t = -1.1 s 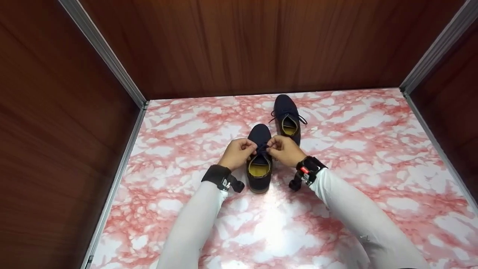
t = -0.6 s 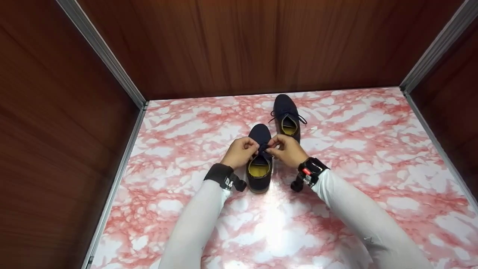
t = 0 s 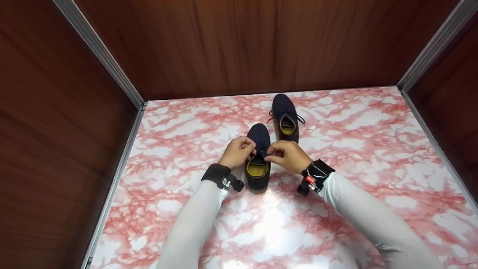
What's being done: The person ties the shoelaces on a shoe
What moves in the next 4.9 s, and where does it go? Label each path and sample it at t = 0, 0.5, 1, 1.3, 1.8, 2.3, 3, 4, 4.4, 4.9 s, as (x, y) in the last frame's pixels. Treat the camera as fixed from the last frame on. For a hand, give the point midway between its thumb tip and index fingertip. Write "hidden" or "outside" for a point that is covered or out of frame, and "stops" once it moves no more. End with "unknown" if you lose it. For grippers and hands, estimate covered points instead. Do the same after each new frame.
left hand: (258, 144) (249, 142) (236, 145) (235, 148) (242, 146) (240, 147) (240, 154) (243, 156) (242, 159) (248, 158)
right hand: (271, 155) (281, 143) (290, 145) (292, 147) (287, 147) (292, 146) (293, 148) (291, 154) (293, 153) (284, 156)

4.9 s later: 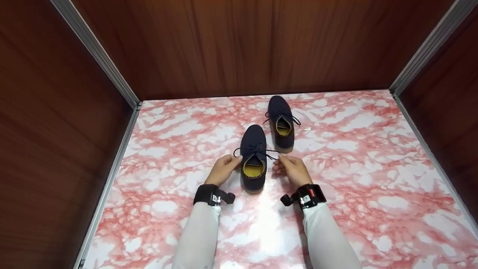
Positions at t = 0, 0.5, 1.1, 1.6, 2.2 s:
navy shoe with yellow lining: (253, 159) (253, 158) (250, 139) (247, 129) (247, 126)
left hand: (244, 159) (250, 159) (246, 144) (243, 132) (240, 131)
right hand: (280, 157) (267, 161) (261, 145) (260, 132) (262, 132)

